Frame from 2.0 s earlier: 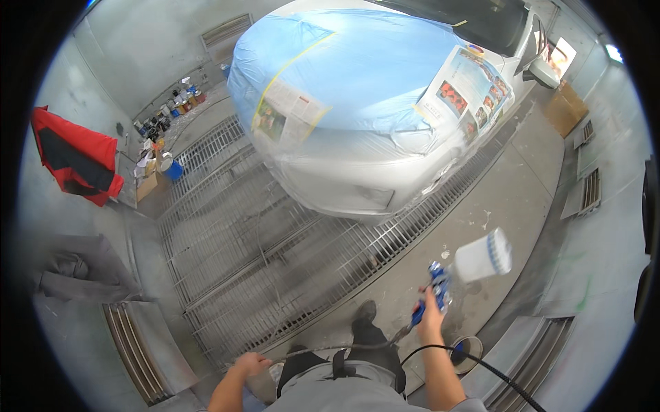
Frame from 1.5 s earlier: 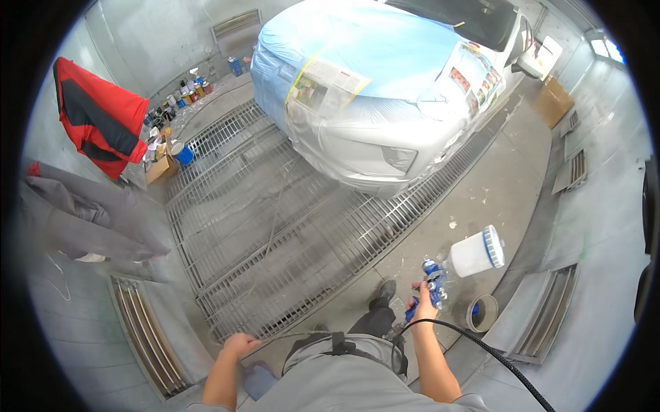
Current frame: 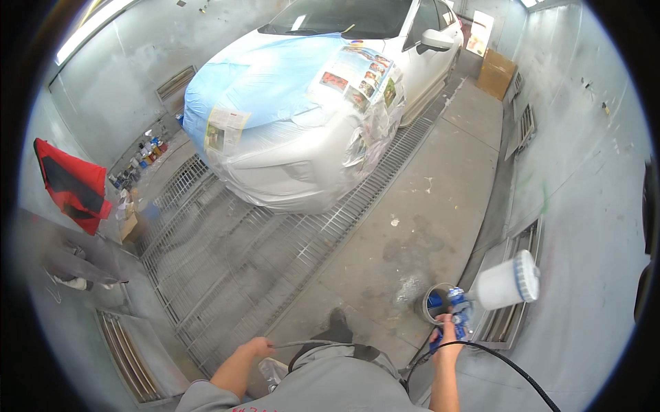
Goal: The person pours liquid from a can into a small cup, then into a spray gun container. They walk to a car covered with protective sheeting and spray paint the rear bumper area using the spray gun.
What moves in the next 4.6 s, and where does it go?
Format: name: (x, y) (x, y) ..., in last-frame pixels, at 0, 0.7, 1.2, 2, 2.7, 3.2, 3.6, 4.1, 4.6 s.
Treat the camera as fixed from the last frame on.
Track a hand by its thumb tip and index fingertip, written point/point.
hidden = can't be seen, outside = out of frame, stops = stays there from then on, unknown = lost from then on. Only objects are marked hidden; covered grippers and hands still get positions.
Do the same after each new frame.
blue spray gun with white cup: (472, 297) (461, 223) (544, 176) (408, 223) (179, 216) (148, 179) (145, 159) (161, 171) (167, 148)
grey air hose: (320, 343) (336, 337) (442, 297) (433, 325) (257, 341) (185, 263) (155, 231) (160, 209) (155, 177)
left hand: (275, 352)/(273, 346) (297, 368)/(293, 365) (350, 354)/(343, 348) (320, 400)/(318, 399) (283, 398)/(283, 397) (209, 348)/(211, 348) (168, 287)/(171, 287) (143, 268)/(145, 269) (140, 260)/(142, 264)
right hand: (448, 314)/(447, 311) (448, 246)/(445, 248) (529, 196)/(526, 195) (406, 258)/(406, 259) (187, 237)/(197, 246) (153, 193)/(160, 201) (144, 172)/(150, 181) (158, 187)/(160, 187) (161, 156)/(165, 150)

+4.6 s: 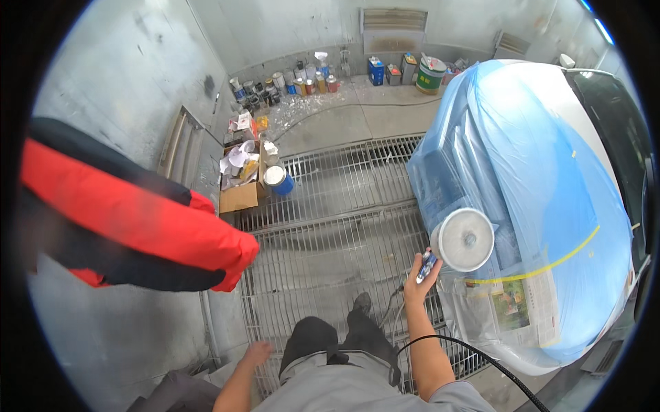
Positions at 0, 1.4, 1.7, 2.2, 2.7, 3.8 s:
blue spray gun with white cup: (441, 254) (396, 189) (399, 189) (400, 190) (404, 191) (408, 192)
grey air hose: (392, 309) (369, 240) (378, 235) (382, 232) stops
left hand: (272, 348)/(271, 348) (376, 227)/(377, 217) (379, 234)/(384, 219) (381, 238)/(388, 225) (382, 240)/(392, 231) (382, 240)/(392, 231)
right hand: (418, 258)/(432, 251) (384, 200)/(383, 204) (389, 199)/(389, 203) (390, 201)/(390, 204) (395, 198)/(396, 204) (400, 199)/(399, 206)

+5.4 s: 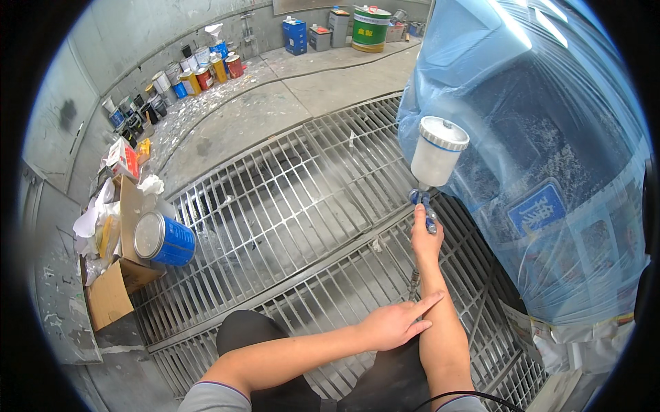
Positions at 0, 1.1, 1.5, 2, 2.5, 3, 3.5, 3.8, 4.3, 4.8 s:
blue spray gun with white cup: (425, 186) (416, 187) (410, 187) (410, 187) (416, 187) (412, 189) (402, 189) (393, 192) (344, 201) (335, 204)
left hand: (428, 324)/(440, 292) (427, 325)/(440, 291) (426, 324)/(439, 292) (426, 325)/(439, 292) (427, 324)/(439, 291) (427, 324)/(441, 292) (426, 324)/(437, 292) (421, 326)/(432, 292) (404, 330)/(420, 291) (402, 330)/(417, 292)
right hand: (418, 207)/(415, 221) (411, 208)/(408, 222) (406, 209)/(404, 227) (405, 210)/(404, 226) (412, 208)/(412, 222) (408, 210)/(411, 228) (400, 212)/(402, 228) (391, 214)/(395, 228) (352, 226)/(370, 229) (347, 230)/(366, 231)

